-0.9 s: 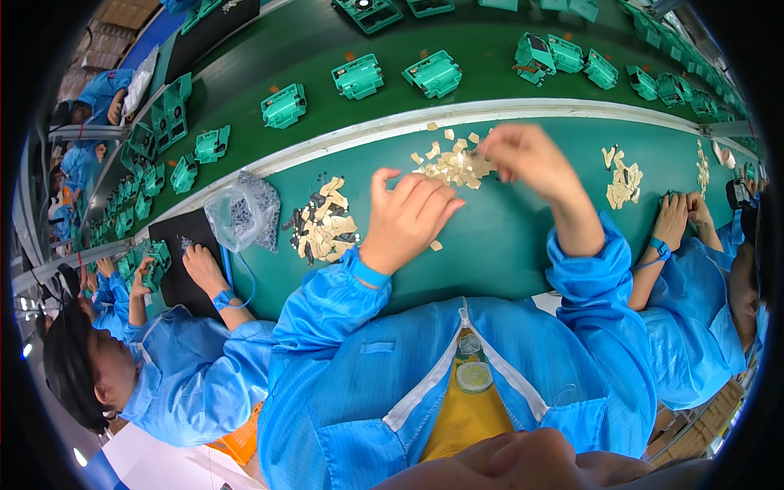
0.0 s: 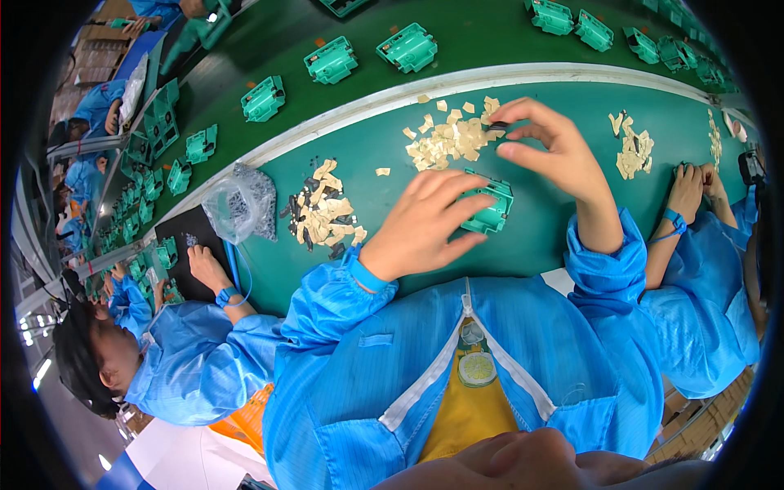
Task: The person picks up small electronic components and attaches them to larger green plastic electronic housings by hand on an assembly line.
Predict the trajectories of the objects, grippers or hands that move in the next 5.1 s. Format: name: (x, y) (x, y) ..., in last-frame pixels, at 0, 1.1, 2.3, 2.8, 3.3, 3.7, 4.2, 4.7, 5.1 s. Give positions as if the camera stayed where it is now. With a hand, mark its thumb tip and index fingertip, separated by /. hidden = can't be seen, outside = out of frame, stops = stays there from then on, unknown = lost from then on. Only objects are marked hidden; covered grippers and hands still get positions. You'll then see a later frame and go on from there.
small black adhesive strip: (499, 125) (518, 219) stops
left hand: (473, 234)/(483, 197) (493, 230)/(504, 191) unknown
right hand: (498, 161)/(487, 119) (511, 228)/(522, 220) (508, 224)/(519, 219) (508, 224)/(518, 219) (511, 222)/(522, 217) (508, 223)/(518, 218) (508, 222)/(518, 218) stops

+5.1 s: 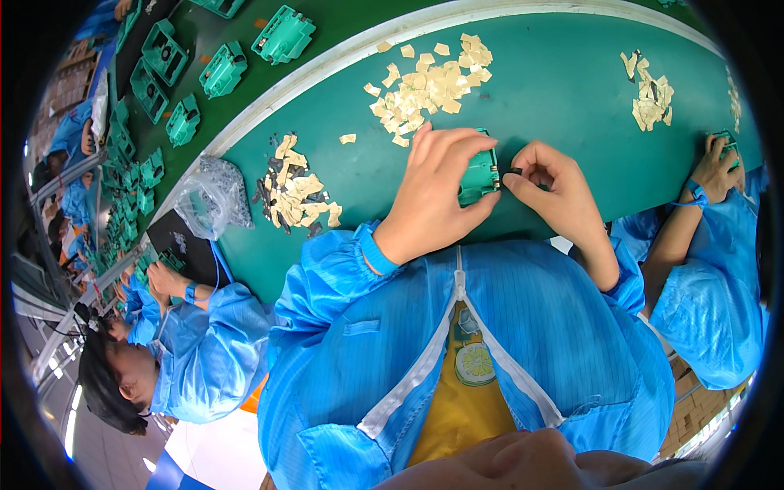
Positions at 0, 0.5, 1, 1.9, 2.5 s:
small black adhesive strip: (514, 173) (494, 192) (486, 195) (479, 194) (482, 175)
left hand: (487, 196)/(489, 144) (477, 213)/(481, 154) (465, 208)/(468, 156) (458, 204)/(458, 157) (472, 209)/(461, 148)
right hand: (510, 179)/(518, 178) (504, 193)/(507, 197) (494, 201)/(501, 198) (488, 201)/(498, 197) (497, 158)/(501, 139)

